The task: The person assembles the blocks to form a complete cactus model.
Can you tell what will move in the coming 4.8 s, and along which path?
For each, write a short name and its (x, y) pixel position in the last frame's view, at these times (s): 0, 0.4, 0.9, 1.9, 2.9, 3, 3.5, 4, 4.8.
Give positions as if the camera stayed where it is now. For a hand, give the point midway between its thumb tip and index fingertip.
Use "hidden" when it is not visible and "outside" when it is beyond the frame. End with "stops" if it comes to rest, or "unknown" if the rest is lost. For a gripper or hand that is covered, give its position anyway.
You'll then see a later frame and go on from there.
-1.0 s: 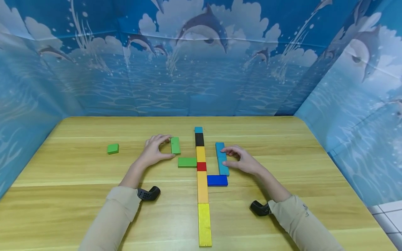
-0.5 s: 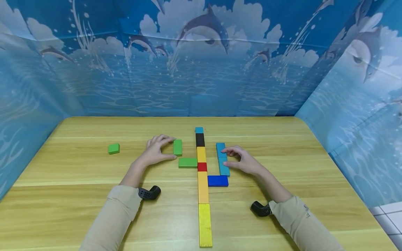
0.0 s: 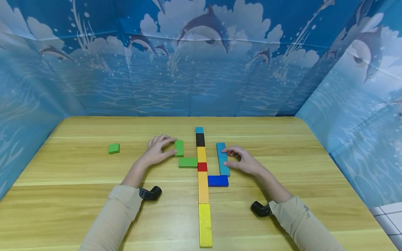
small green square block: (114, 149) (114, 149) (114, 149) (114, 149) (114, 149) (114, 148) (118, 148) (144, 141) (177, 137)
left hand: (183, 145) (184, 146) (184, 147) (158, 140) (119, 147) (119, 147) (123, 147) (150, 140) (182, 136)

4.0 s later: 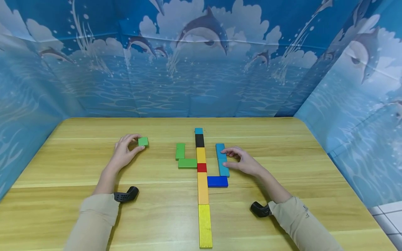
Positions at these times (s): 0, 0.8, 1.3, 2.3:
small green square block: (143, 142) (176, 137) (179, 138) hidden
left hand: (149, 141) (182, 136) (185, 137) unknown

